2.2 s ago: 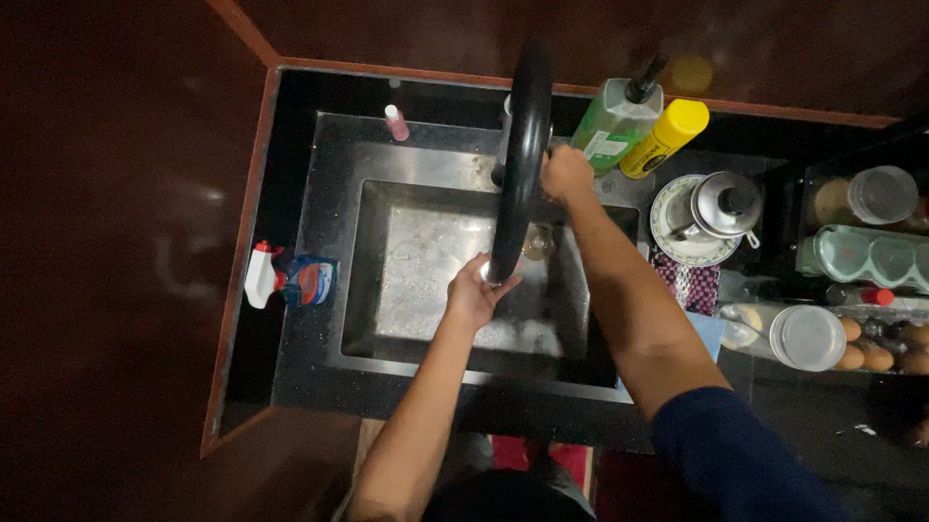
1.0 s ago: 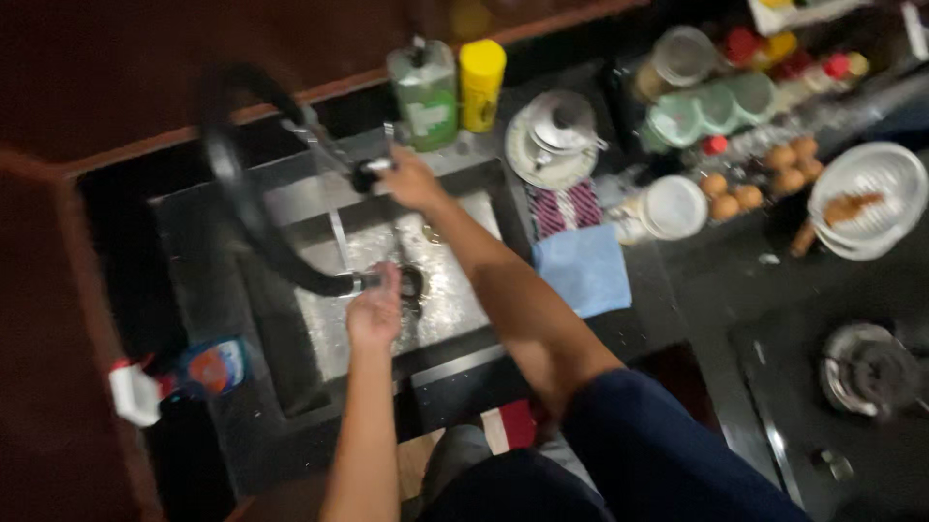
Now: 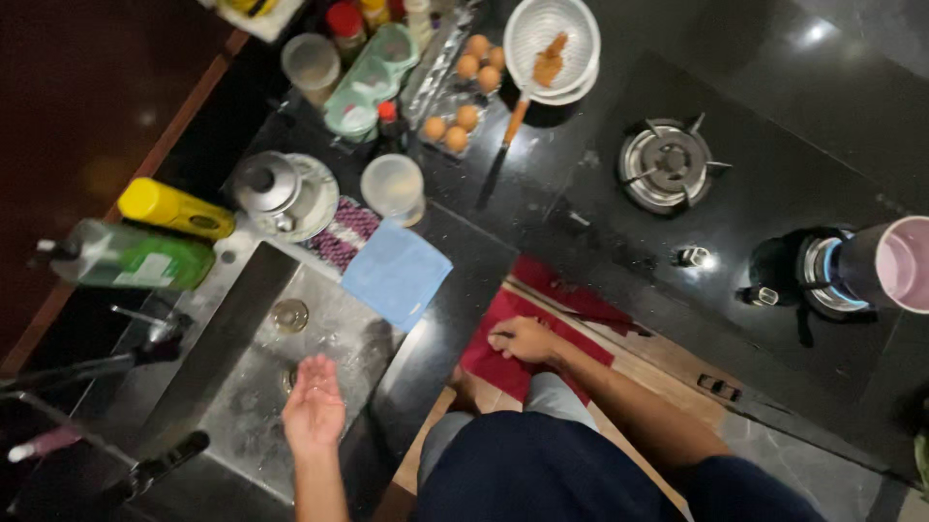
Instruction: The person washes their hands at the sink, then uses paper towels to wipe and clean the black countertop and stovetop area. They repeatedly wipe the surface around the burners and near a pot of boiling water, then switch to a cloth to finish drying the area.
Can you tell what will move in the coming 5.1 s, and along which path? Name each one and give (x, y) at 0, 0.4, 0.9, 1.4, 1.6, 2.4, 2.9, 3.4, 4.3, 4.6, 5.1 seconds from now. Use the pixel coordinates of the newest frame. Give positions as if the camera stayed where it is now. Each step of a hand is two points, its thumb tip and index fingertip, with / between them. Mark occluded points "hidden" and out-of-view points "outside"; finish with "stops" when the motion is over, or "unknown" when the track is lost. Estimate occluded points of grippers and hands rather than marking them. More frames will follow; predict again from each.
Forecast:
chrome faucet lever: (142, 318) (142, 318) (142, 318) (142, 318) (142, 318) (200, 212) (194, 246) stops
left hand: (300, 373)/(304, 362) (550, 222)/(567, 218) (586, 130)/(590, 143) (575, 165)/(579, 162) (402, 269)/(419, 258) (272, 323)/(274, 304) (304, 363)/(302, 353) (509, 246)/(519, 244) (762, 112)/(765, 125) (779, 221)/(754, 227) (668, 206)/(664, 219)
right hand: (493, 339)/(489, 338) (591, 325)/(585, 331) (659, 308)/(648, 311) (608, 294)/(600, 294) (501, 265)/(503, 272) (225, 219)/(242, 216) (344, 289)/(366, 298) (616, 321)/(614, 338) (697, 327)/(688, 345) (696, 321)/(687, 336) (621, 299)/(629, 317)

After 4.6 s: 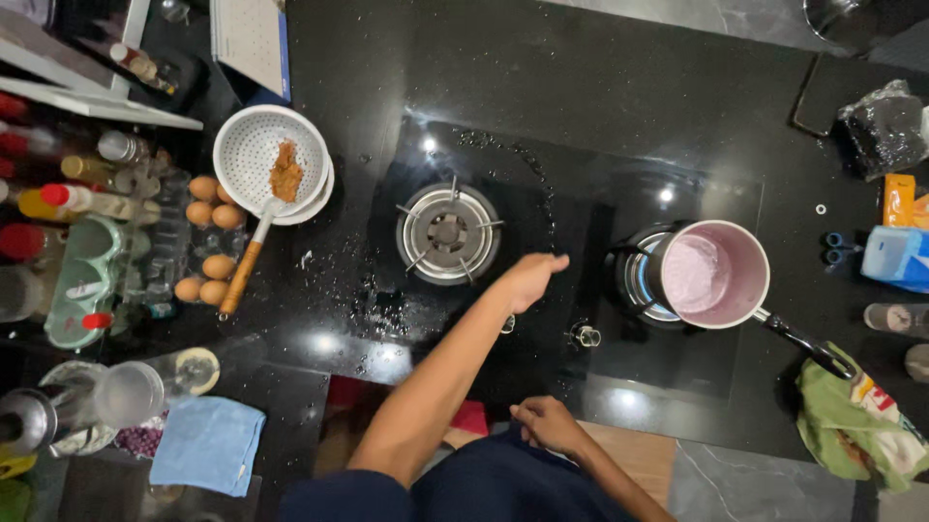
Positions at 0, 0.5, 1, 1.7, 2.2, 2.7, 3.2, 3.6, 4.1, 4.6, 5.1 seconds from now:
left hand: (566, 256)/(558, 258) (409, 329)/(423, 332) outside outside outside (422, 297)/(447, 292) (557, 173)/(551, 188) (436, 128)/(439, 154) (343, 233)/(354, 239) outside outside
right hand: (514, 405)/(516, 421) (417, 432)/(434, 444) (24, 491)/(52, 475) outside/(12, 509) (298, 463)/(308, 467) (483, 306)/(474, 302) (539, 301)/(528, 296) (527, 307)/(518, 303) (445, 339)/(440, 336) (119, 494)/(135, 482) outside

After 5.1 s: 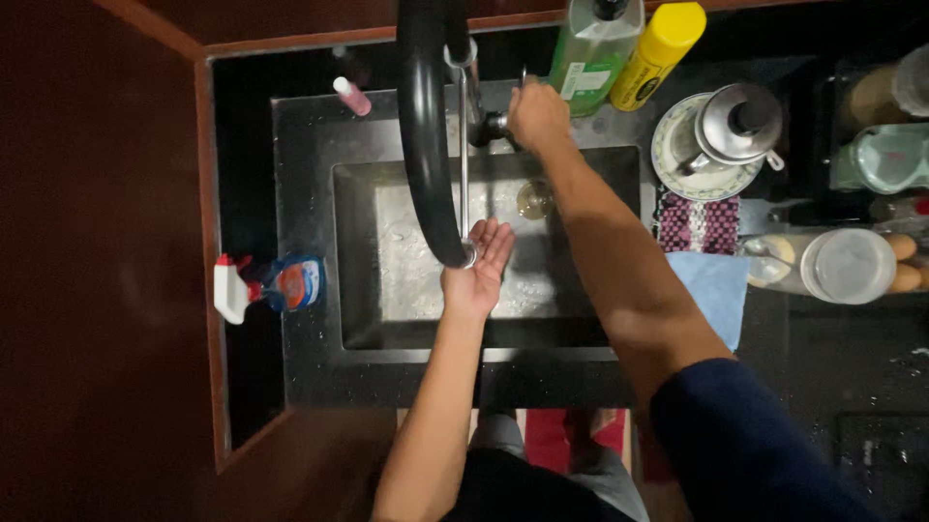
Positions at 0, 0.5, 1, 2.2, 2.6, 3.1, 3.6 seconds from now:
chrome faucet lever: (523, 81) (479, 104) (518, 90) stops
left hand: (466, 234)/(482, 228) (438, 285)/(440, 265) (465, 301)/(476, 293) outside outside outside/(917, 388) (562, 248)/(581, 249)
right hand: (514, 92)/(526, 96) (475, 134)/(478, 122) (578, 305)/(577, 301) outside outside outside (676, 274)/(673, 282)

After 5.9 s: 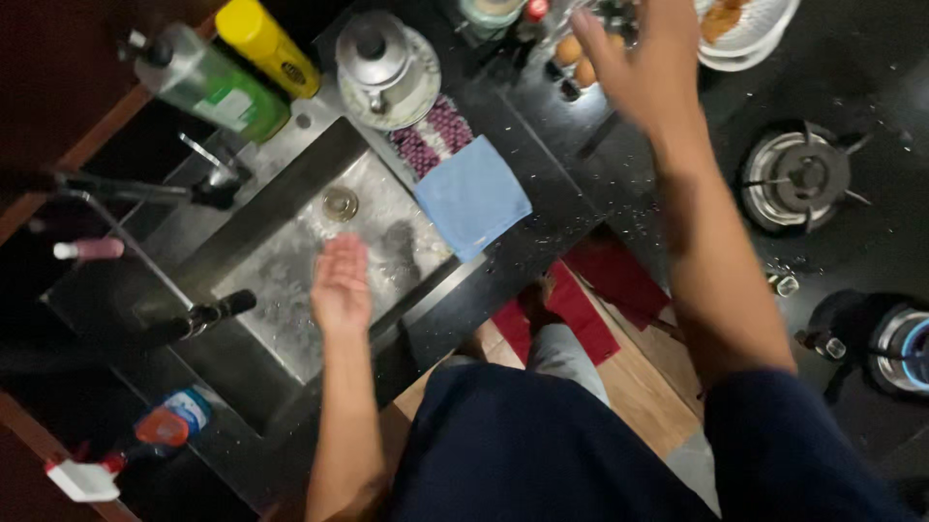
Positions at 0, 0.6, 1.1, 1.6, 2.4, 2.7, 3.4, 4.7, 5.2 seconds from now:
white paper towel: hidden hidden hidden hidden hidden outside outside outside (715, 322)
left hand: (324, 253)/(337, 240) (560, 136)/(577, 133) (618, 133)/(634, 135) (749, 79)/(747, 89) outside outside outside (793, 299)/(772, 290) (782, 305)/(784, 310)
right hand: (623, 61)/(657, 20) (669, 354)/(672, 343) (721, 359)/(721, 350) (727, 359)/(728, 352) (735, 355)/(734, 355) (715, 410)/(719, 413) outside outside (877, 370)/(887, 360)

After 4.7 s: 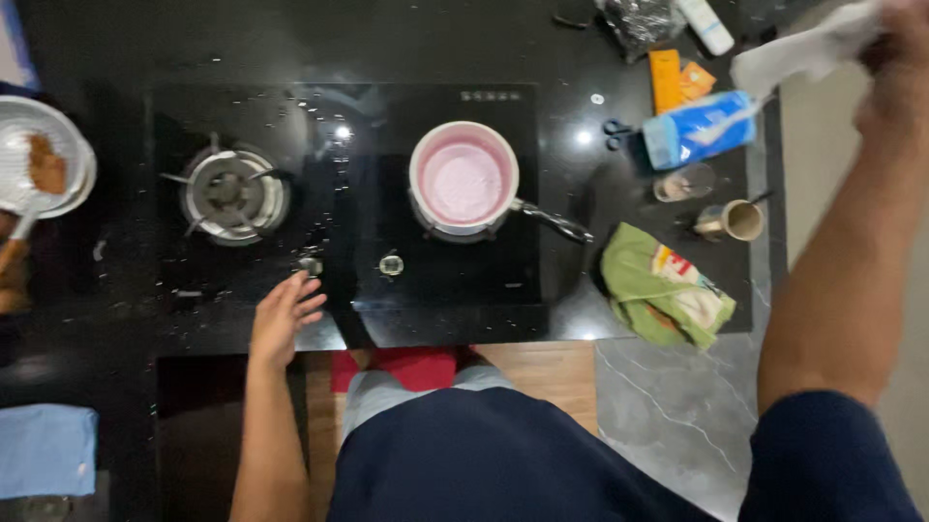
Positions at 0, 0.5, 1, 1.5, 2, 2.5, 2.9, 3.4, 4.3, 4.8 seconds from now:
white paper towel: (806, 51) (302, 335) (303, 309) (368, 192) (382, 146) (342, 133) (326, 137) (257, 186) (238, 225) (275, 87)
left hand: (295, 280)/(306, 274) (231, 327)/(267, 310) (173, 357)/(203, 339) (113, 391)/(142, 378) (133, 379)/(156, 369) (124, 374)/(148, 364) (103, 362)/(129, 351) (91, 369)/(118, 358) (91, 388)/(117, 372) (108, 391)/(129, 376)
right hand: (894, 6)/(888, 18) (242, 341)/(244, 326) (257, 316)/(252, 300) (311, 211)/(311, 186) (340, 146)/(343, 142) (308, 135)/(311, 131) (293, 137)/(294, 133) (215, 171)/(216, 164) (183, 213)/(183, 209) (229, 90)/(226, 80)

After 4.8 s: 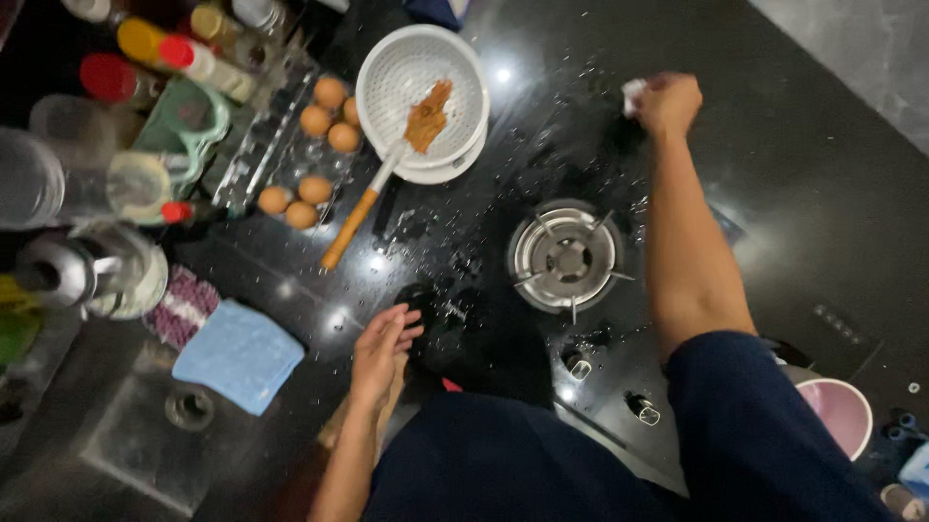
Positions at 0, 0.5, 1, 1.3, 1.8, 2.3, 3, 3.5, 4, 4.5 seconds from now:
white paper towel: (634, 97) (512, 132) (359, 196) (366, 187) (356, 199) (359, 184) (378, 192) (378, 184) (357, 196) (342, 206)
left hand: (398, 318)/(407, 306) (386, 333)/(395, 319) (307, 351)/(322, 338) (269, 365)/(286, 354) (258, 365)/(277, 355) stops
right hand: (641, 97)/(646, 88) (515, 128)/(514, 122) (370, 210)/(364, 209) (371, 190)/(373, 189) (365, 204)/(362, 201) (363, 201)/(364, 201) (387, 194)/(382, 188) (386, 195)/(384, 191) (365, 197)/(363, 199) (349, 206)/(347, 208)

